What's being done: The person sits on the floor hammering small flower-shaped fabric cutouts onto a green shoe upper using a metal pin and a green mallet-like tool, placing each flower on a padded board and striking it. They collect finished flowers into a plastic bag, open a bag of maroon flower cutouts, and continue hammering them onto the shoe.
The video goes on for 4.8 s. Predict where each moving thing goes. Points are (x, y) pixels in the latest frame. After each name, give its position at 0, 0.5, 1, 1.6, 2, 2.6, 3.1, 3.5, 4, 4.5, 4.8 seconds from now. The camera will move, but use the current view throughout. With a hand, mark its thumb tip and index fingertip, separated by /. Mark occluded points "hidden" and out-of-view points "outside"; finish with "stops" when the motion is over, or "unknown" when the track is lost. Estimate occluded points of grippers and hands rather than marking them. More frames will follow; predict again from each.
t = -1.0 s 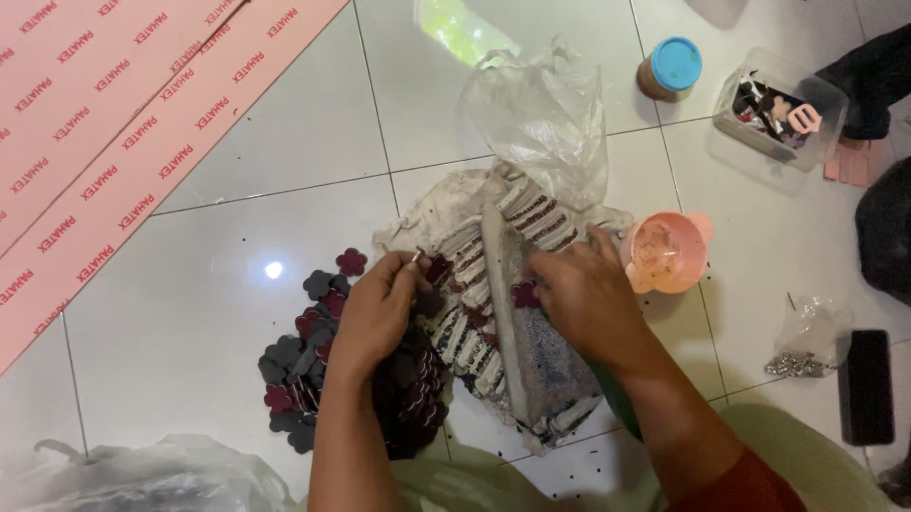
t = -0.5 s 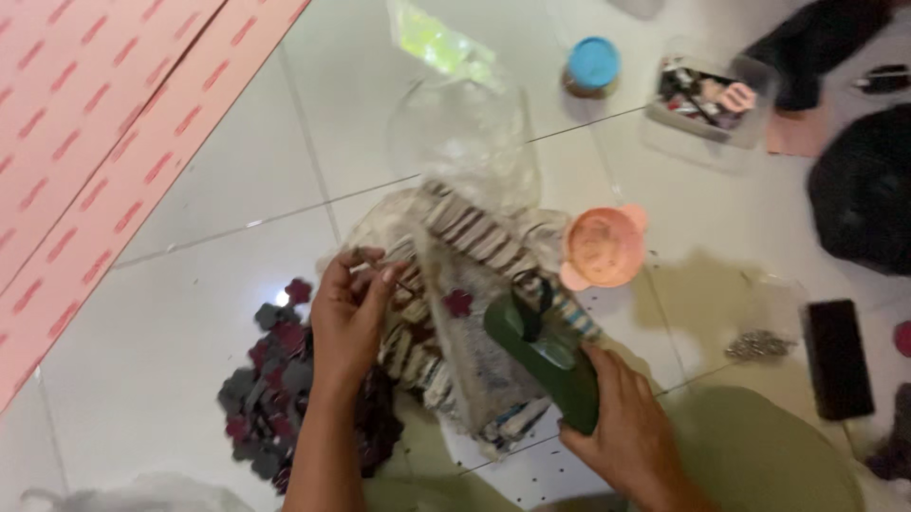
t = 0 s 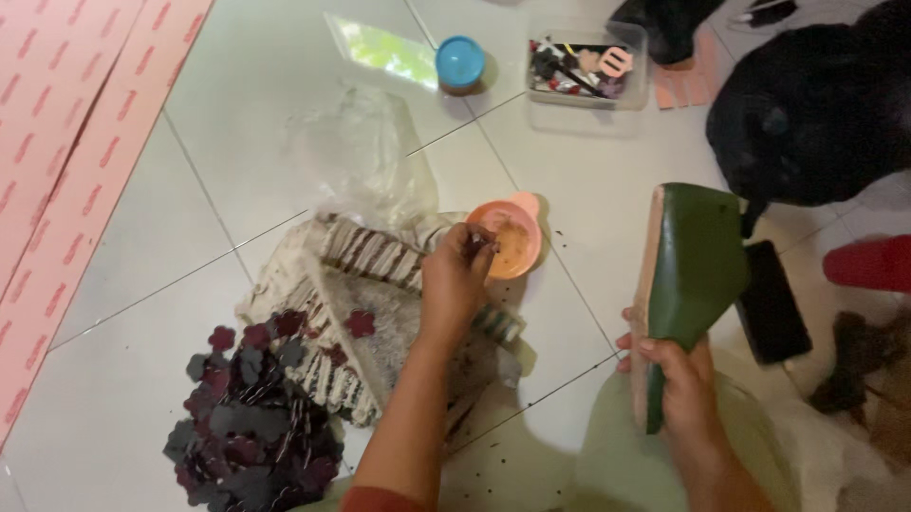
green shoe last: (689, 284) (637, 294) (637, 294) (610, 291) (590, 291) (594, 290) (597, 288) (509, 323) (425, 342) (627, 357) (433, 330)
thin metal punch pin: (485, 242) (496, 241) (490, 241) (306, 327) (318, 323) (324, 321) (336, 322) hidden hidden hidden hidden
left hand: (485, 248)/(482, 242) (503, 239)/(499, 238) (491, 240)/(485, 236) (304, 326)/(300, 323) (319, 323)/(314, 319) (324, 322)/(319, 316) (343, 323)/(337, 317) (354, 326)/(348, 313) (354, 335)/(349, 314) stops
right hand: (650, 346)/(647, 309) (615, 343)/(608, 314) (616, 342)/(609, 317) (593, 346)/(583, 311) (574, 352)/(569, 312) (578, 348)/(573, 310) (578, 349)/(579, 315) (524, 409)/(545, 330) (452, 424)/(459, 336) (483, 412)/(494, 332) (456, 410)/(467, 317)

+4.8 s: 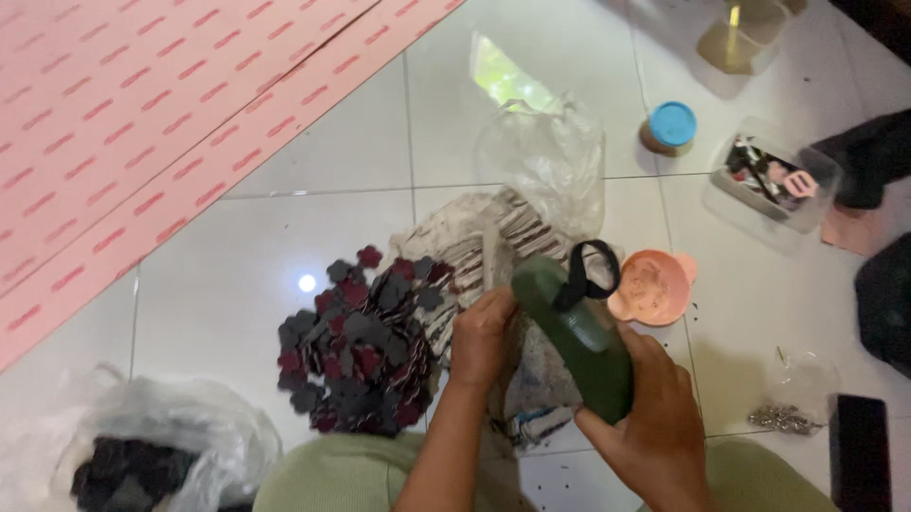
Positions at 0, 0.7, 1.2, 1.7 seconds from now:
green shoe last: (579, 336) (597, 330) (570, 333) (595, 366)
thin metal punch pin: hidden (516, 297) (498, 303) (446, 282)
maroon flower cutout: hidden hidden (526, 314) (497, 310)
left hand: (516, 306)/(520, 290) (513, 298)/(512, 287) (506, 306)/(509, 301) (451, 274)/(445, 282)
right hand: (583, 416)/(632, 337) (571, 407)/(629, 346) (571, 365)/(596, 330) (510, 315)/(519, 301)

